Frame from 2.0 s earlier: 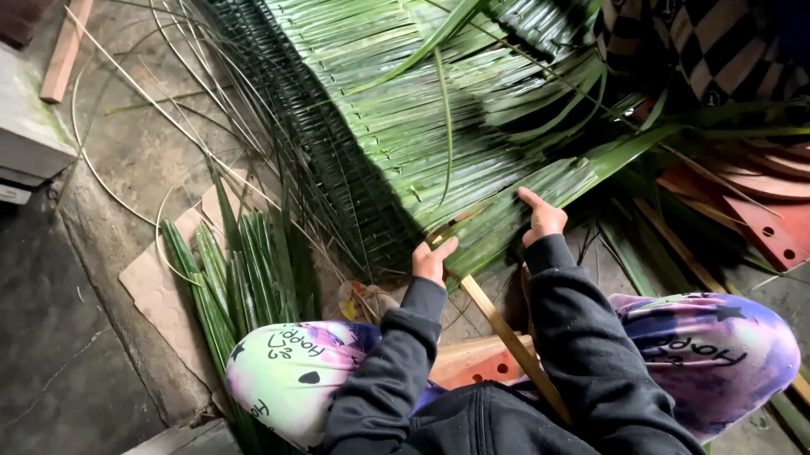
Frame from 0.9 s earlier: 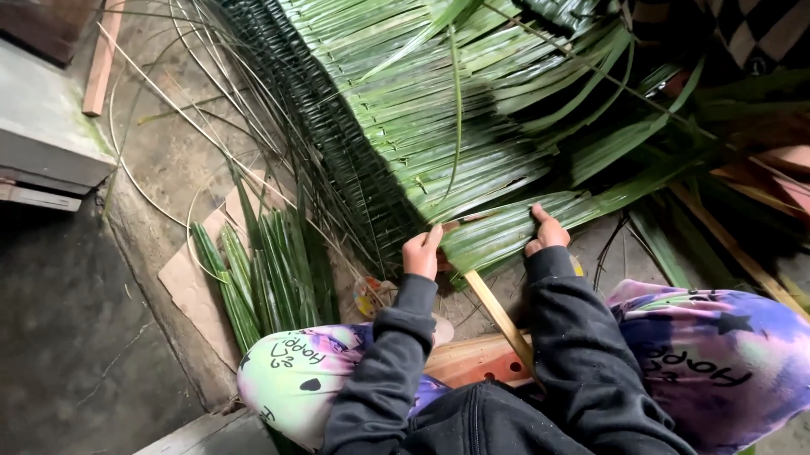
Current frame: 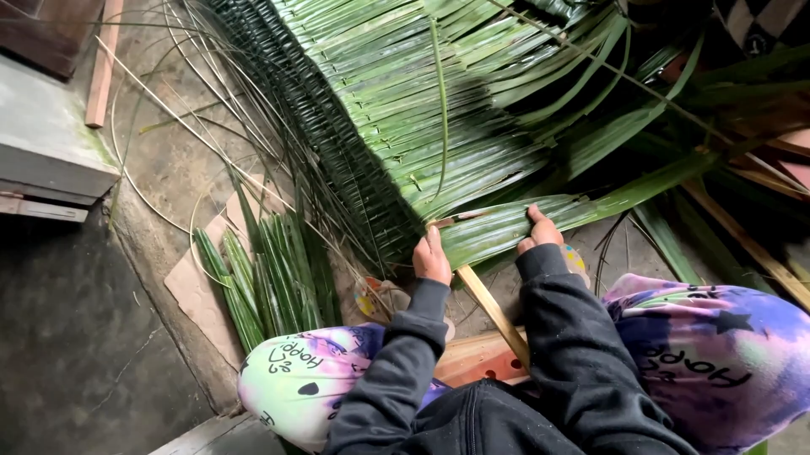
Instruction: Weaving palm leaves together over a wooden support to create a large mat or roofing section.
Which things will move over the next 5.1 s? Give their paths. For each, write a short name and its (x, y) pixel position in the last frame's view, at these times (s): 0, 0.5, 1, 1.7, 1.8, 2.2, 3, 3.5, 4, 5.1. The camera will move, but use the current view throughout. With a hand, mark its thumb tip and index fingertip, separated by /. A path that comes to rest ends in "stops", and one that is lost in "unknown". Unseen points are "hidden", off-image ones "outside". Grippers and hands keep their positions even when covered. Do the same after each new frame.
stitched palm leaf mat: (411, 101) (411, 101) (417, 95) (412, 103) (412, 103) (412, 103) (425, 122) (432, 120) (436, 124) (441, 118)
wooden support slat: (494, 312) (494, 312) (494, 312) (494, 312) (494, 312) (494, 312) (478, 314) (481, 314) (484, 317) (465, 285)
long folded palm leaf: (521, 224) (521, 225) (520, 225) (521, 231) (520, 231) (511, 237) (498, 216) (495, 211) (495, 216) (506, 200)
left hand: (436, 226)/(443, 234) (443, 228)/(417, 235) (446, 219)/(425, 199) (434, 230)/(409, 221) (434, 250)/(424, 265) (430, 244)/(436, 251) (416, 234)/(425, 243) (434, 213)/(424, 216) (430, 210)/(423, 214) (394, 156)/(426, 142)
right hand: (525, 192)/(543, 216) (523, 192)/(540, 212) (523, 190)/(537, 215) (525, 197)/(535, 221) (525, 195)/(537, 224) (526, 208)/(537, 232) (518, 179)/(530, 193) (511, 163)/(528, 184) (504, 166)/(526, 188) (459, 195)/(475, 204)

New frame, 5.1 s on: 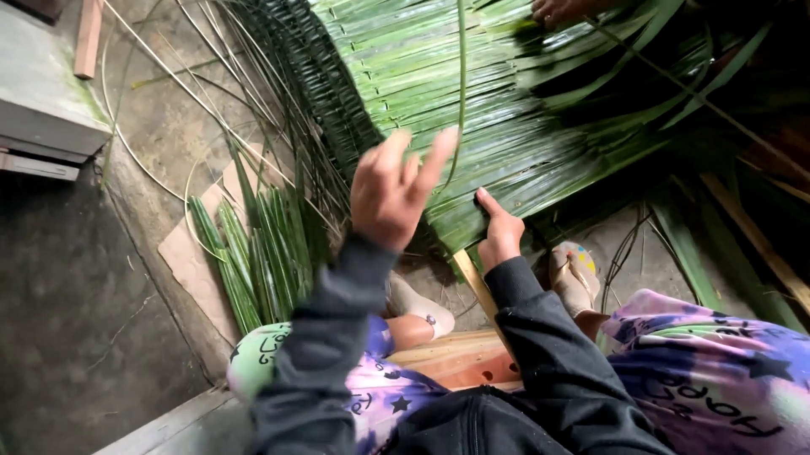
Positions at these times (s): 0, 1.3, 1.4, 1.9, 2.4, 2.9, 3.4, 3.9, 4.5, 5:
stitched palm leaf mat: (462, 101) (465, 112) (468, 113) (465, 117) (461, 120) (462, 124) (465, 124) (463, 124) (459, 126) (464, 133)
wooden support slat: (477, 286) (474, 288) (475, 289) (475, 289) (475, 299) (477, 304) stops
thin stitching strip: (461, 101) (464, 213) (467, 215) (463, 214) (454, 212) (459, 212) (445, 232) (450, 208) stops
left hand: (414, 147)/(452, 135) (439, 201)/(445, 202) (443, 199)/(448, 205) (441, 211)/(448, 210) (407, 216)/(405, 208) (452, 230)/(448, 222) (435, 269)/(433, 257) (448, 246)/(452, 241) (453, 241)/(453, 240) (453, 237)/(453, 237)

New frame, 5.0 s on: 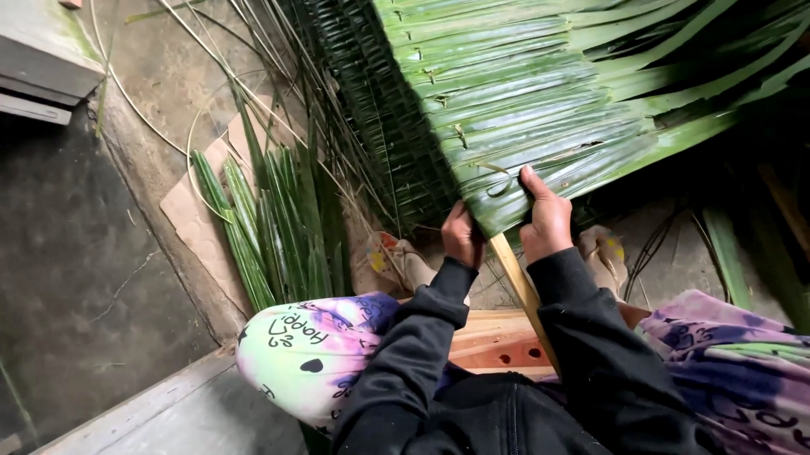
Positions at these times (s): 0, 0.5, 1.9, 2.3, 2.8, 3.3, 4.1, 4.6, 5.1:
stitched palm leaf mat: (513, 95) (515, 95) (513, 78) (513, 70) (502, 55) (504, 25) (468, 15) (484, 18) (480, 26)
wooden support slat: (520, 286) (530, 285) (529, 298) (529, 297) (527, 264) (528, 271) (530, 300) (523, 276) (527, 279)
long folded palm leaf: (570, 172) (570, 170) (574, 177) (575, 174) (581, 170) (590, 173) (580, 159) hidden hidden
thin stitching strip: (497, 178) (497, 178) (537, 267) (549, 275) (566, 252) (590, 254) (590, 254) hidden hidden
left hand: (492, 210)/(492, 210) (485, 211)/(488, 208) (629, 332)/(637, 329) (656, 362)/(666, 358) (602, 301)/(623, 300) (489, 173)/(465, 171) (472, 144)/(449, 140) (481, 162)/(455, 162) (473, 160)/(443, 161)
right hand: (524, 160)/(533, 173) (523, 158)/(532, 172) (528, 174)/(523, 176) (526, 173)/(527, 174) (535, 169)/(521, 172) (538, 162)/(546, 179) (536, 137)/(543, 151) (533, 146)/(539, 168) (536, 155)/(538, 169)

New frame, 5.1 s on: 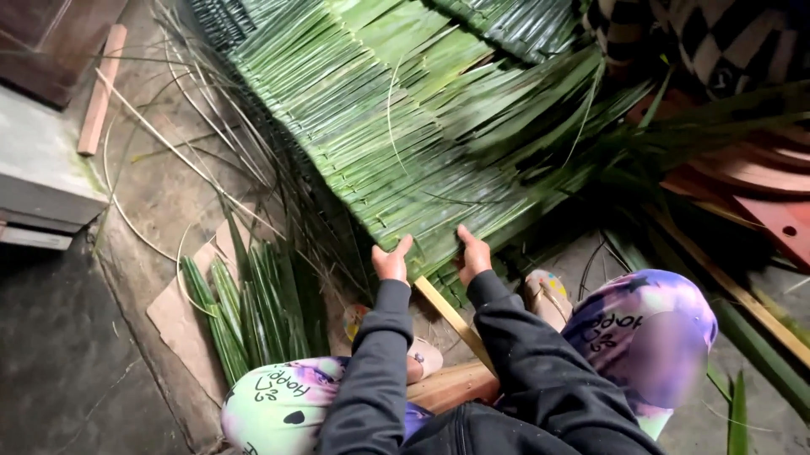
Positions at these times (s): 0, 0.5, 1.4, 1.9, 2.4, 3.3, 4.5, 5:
wooden support slat: (453, 320) (454, 336) (383, 322) stops
bright green palm leaf: hidden hidden (267, 343) (255, 349) (247, 300) (287, 294) (303, 356) (299, 324)
dark green palm leaf: hidden hidden hidden hidden hidden hidden (261, 328) (214, 326)
left hand: (409, 232)/(386, 237) (270, 288)/(261, 279) (304, 378)/(289, 379) (253, 375)/(248, 377) (193, 388)/(178, 363) (245, 390)/(244, 392) (281, 365)/(262, 372) (229, 387)/(222, 383)
right hand: (461, 222)/(468, 234) (426, 309)/(419, 317) (446, 280)/(450, 261) (397, 280)/(377, 254) (232, 336)/(235, 334) (275, 339)/(279, 324) (298, 361)/(298, 365) (290, 354)/(283, 352)

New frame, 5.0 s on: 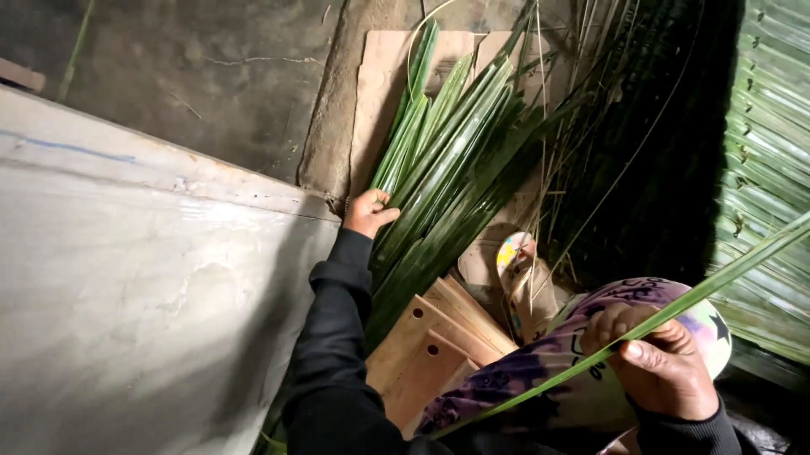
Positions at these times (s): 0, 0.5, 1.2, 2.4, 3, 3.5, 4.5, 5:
bright green palm leaf: (645, 326) (640, 299) (486, 214) (565, 245) (563, 241) (566, 248) (685, 366) (606, 334)
dark green palm leaf: (437, 158) (457, 165) (613, 251) (632, 257) (634, 267) (636, 271) (697, 411) (618, 364)
left hand: (394, 213)/(390, 202) (407, 234)/(411, 191) (481, 317)/(465, 299) (502, 334)/(503, 288) (499, 333)/(499, 295) (501, 336)/(496, 300) (683, 380)/(691, 349) (609, 342)/(609, 321)
right hand: (629, 349)/(621, 338) (607, 337)/(599, 311) (574, 285)/(588, 238) (562, 304)/(584, 268) (569, 302)/(573, 286) (563, 308)/(569, 292) (785, 429)/(761, 428) (692, 363)/(680, 376)

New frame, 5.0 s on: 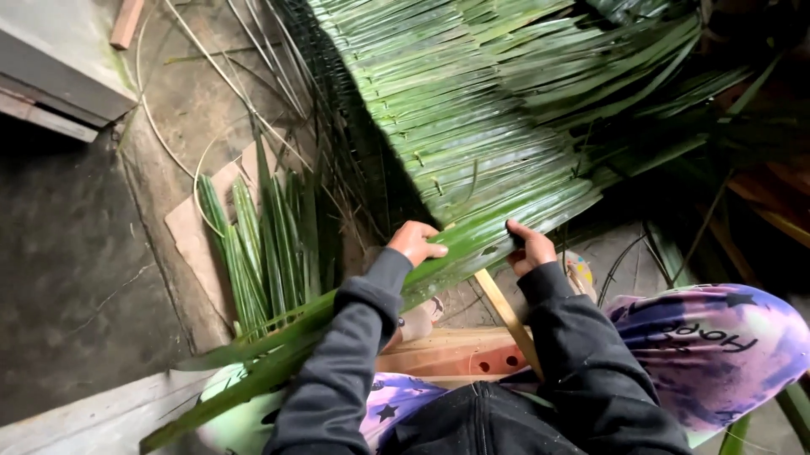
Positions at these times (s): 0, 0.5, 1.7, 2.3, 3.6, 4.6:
bright green palm leaf: (456, 246) (455, 236) (494, 214) (497, 225) (516, 205) (497, 218)
dark green palm leaf: (475, 259) (472, 251) (518, 221) (517, 233) (532, 226) (518, 232)
left hand: (448, 253)/(443, 239) (447, 249)/(441, 234) (458, 247)/(434, 263) (462, 237)/(446, 242) (460, 234)/(442, 234) (459, 234)/(435, 233)
right hand: (507, 215)/(524, 226) (489, 223)/(502, 233) (478, 227)/(489, 230) (480, 228)/(492, 240) (551, 196)/(550, 205) (523, 195)/(532, 206)

